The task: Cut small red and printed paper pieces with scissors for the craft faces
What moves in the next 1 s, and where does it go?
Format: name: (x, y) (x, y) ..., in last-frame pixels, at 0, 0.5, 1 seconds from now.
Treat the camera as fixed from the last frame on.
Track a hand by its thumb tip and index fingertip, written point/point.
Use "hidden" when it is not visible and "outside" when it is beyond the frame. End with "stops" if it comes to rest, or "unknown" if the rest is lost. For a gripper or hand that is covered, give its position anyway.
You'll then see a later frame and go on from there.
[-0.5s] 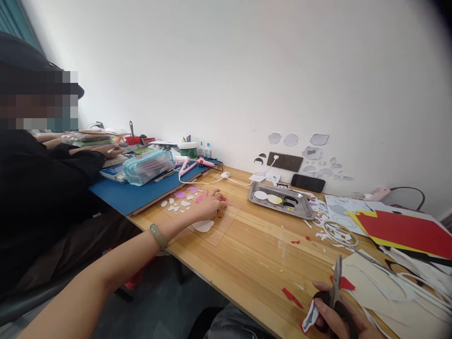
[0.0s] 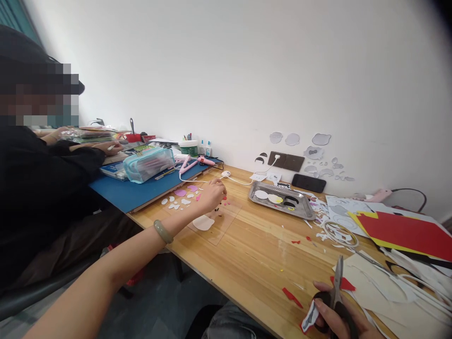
black-handled scissors: hidden (413, 311) (376, 305)
red and printed paper strip: hidden (344, 299) (326, 278)
left hand: (230, 197)/(232, 192) (326, 273)/(322, 266) (340, 288)/(326, 278)

